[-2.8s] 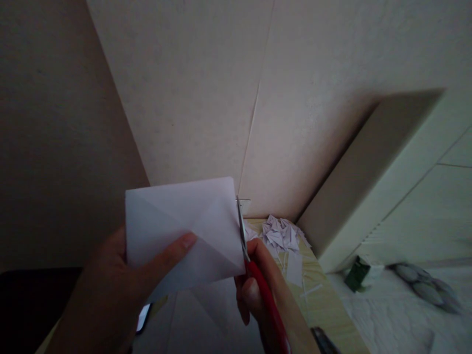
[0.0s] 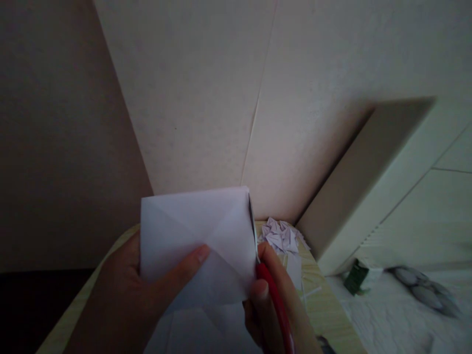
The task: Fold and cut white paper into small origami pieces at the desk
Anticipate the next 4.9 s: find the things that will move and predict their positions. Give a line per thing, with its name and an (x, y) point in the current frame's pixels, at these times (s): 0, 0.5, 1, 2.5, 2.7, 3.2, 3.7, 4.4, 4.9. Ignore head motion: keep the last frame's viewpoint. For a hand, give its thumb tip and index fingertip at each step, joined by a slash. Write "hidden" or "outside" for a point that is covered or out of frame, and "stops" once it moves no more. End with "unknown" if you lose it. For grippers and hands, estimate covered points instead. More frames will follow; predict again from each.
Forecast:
creased white paper: (198, 248) (199, 251) (201, 253) (210, 262) (205, 252) (216, 262) (224, 272) (227, 270) (218, 283)
red-handled scissors: hidden (266, 267) hidden (272, 283) stops
left hand: (211, 241)/(187, 243) (210, 244)/(190, 250) (210, 245)/(193, 247) (199, 253)/(201, 228) (177, 231)/(176, 223) (185, 234)/(186, 224) (192, 237)/(192, 224) (199, 242)/(202, 228) (199, 245)/(200, 232)

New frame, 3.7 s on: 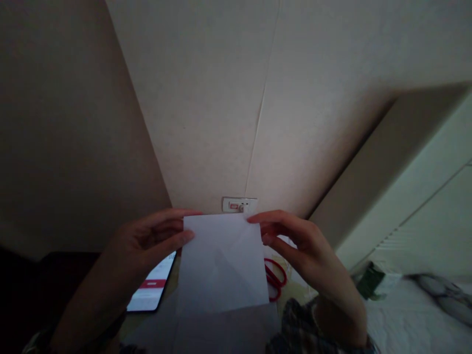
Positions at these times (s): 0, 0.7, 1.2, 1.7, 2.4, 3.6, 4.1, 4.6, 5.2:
creased white paper: (223, 262) (226, 260) (218, 271) (224, 273) (227, 290) (230, 240) (223, 248) (215, 247) (223, 246)
left hand: (196, 228)/(196, 217) (202, 234)/(205, 221) (202, 236)/(204, 224) (203, 238)/(206, 223) (206, 232)/(209, 225) (209, 234)/(210, 228) (206, 222)/(198, 207) (193, 220)/(179, 213) (203, 224)/(206, 216)
right hand: (260, 234)/(246, 224) (263, 233)/(249, 224) (258, 241)/(246, 229) (260, 244)/(251, 237) (261, 238)/(259, 240) (264, 213)/(263, 224) (253, 227)/(262, 222) (245, 235)/(242, 207) (246, 236)/(245, 202)

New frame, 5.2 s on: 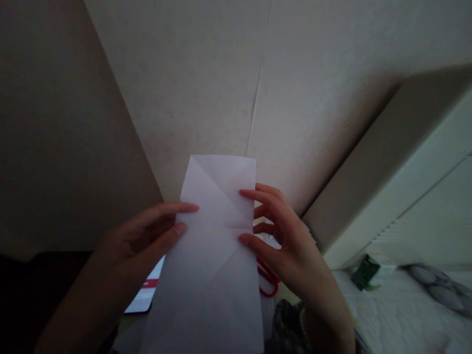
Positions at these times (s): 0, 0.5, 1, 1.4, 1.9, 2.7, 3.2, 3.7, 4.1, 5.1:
creased white paper: (215, 246) (219, 235) (218, 235) (221, 233) (224, 248) (225, 244) (211, 234) (210, 236) (209, 239) (211, 245)
left hand: (193, 221)/(197, 213) (195, 230)/(195, 211) (196, 230)/(194, 212) (205, 243)/(202, 212) (205, 234)/(204, 225) (230, 245)/(232, 224) (208, 229)/(202, 222) (209, 236)/(204, 227) (210, 233)/(203, 231) (208, 228)/(197, 228)
right hand: (242, 234)/(239, 197) (243, 240)/(242, 195) (242, 239)/(241, 195) (246, 232)/(242, 197) (244, 221)/(239, 212) (225, 245)/(218, 220) (243, 222)/(244, 206) (243, 218)/(241, 225) (243, 219)/(243, 228) (245, 225)/(245, 237)

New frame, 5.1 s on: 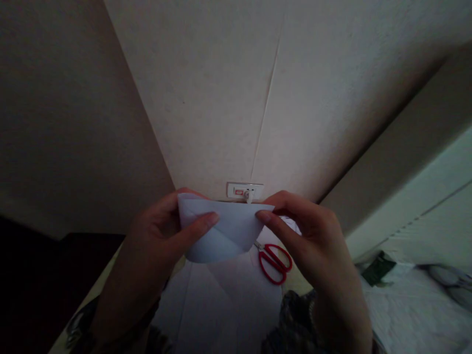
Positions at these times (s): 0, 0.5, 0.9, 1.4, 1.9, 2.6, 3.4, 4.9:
creased white paper: (223, 229) (225, 234) (223, 237) (220, 233) (231, 231) (235, 251) (250, 250) (233, 258)
left hand: (220, 213)/(209, 212) (204, 201)/(201, 200) (188, 196)/(196, 202) (222, 214)/(211, 213) (220, 206)/(218, 201) (234, 231)/(236, 233) (232, 229)/(232, 242) (208, 216)/(216, 208)
right hand: (257, 211)/(257, 223) (259, 212)/(261, 224) (259, 213)/(264, 225) (258, 209)/(264, 225) (267, 209)/(272, 222) (237, 219)/(240, 223) (270, 209)/(272, 220) (274, 212)/(277, 226)

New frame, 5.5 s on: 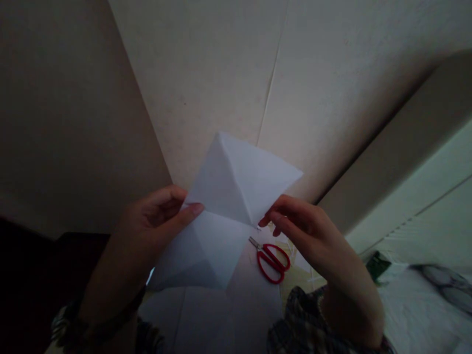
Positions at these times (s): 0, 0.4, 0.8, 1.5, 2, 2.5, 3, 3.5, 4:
creased white paper: (223, 216) (224, 219) (232, 234) (235, 235) (226, 230) (239, 175) (244, 214) (235, 236) (238, 236)
left hand: (202, 205)/(196, 214) (206, 203)/(202, 202) (212, 208)/(210, 204) (207, 209)/(213, 203) (196, 199)/(202, 188) (215, 210)/(208, 231) (220, 207)/(220, 222) (219, 204)/(220, 201) (240, 229)/(235, 201)
right hand: (269, 214)/(260, 222) (270, 206)/(270, 187) (270, 203)/(271, 189) (277, 199)/(289, 165) (270, 214)/(260, 184) (267, 204)/(279, 237) (271, 203)/(273, 167) (279, 232)/(262, 163) (252, 222)/(226, 200)

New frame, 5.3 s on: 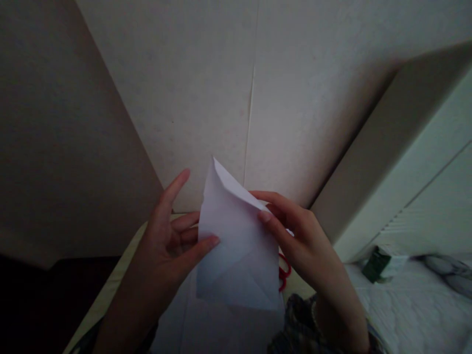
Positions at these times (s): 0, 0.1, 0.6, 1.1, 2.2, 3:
creased white paper: (236, 241) (236, 230) (236, 235) (230, 231) (230, 230) (238, 215)
left hand: (222, 231)/(185, 175) (219, 230)/(204, 185) (212, 226)/(212, 211) (212, 222)/(208, 206) (200, 212)/(201, 208) (196, 207)/(198, 203)
right hand: (255, 211)/(242, 202) (261, 206)/(246, 212) (263, 210)/(261, 185) (257, 222)/(268, 170) (252, 216)/(248, 225) (250, 219)/(237, 215)

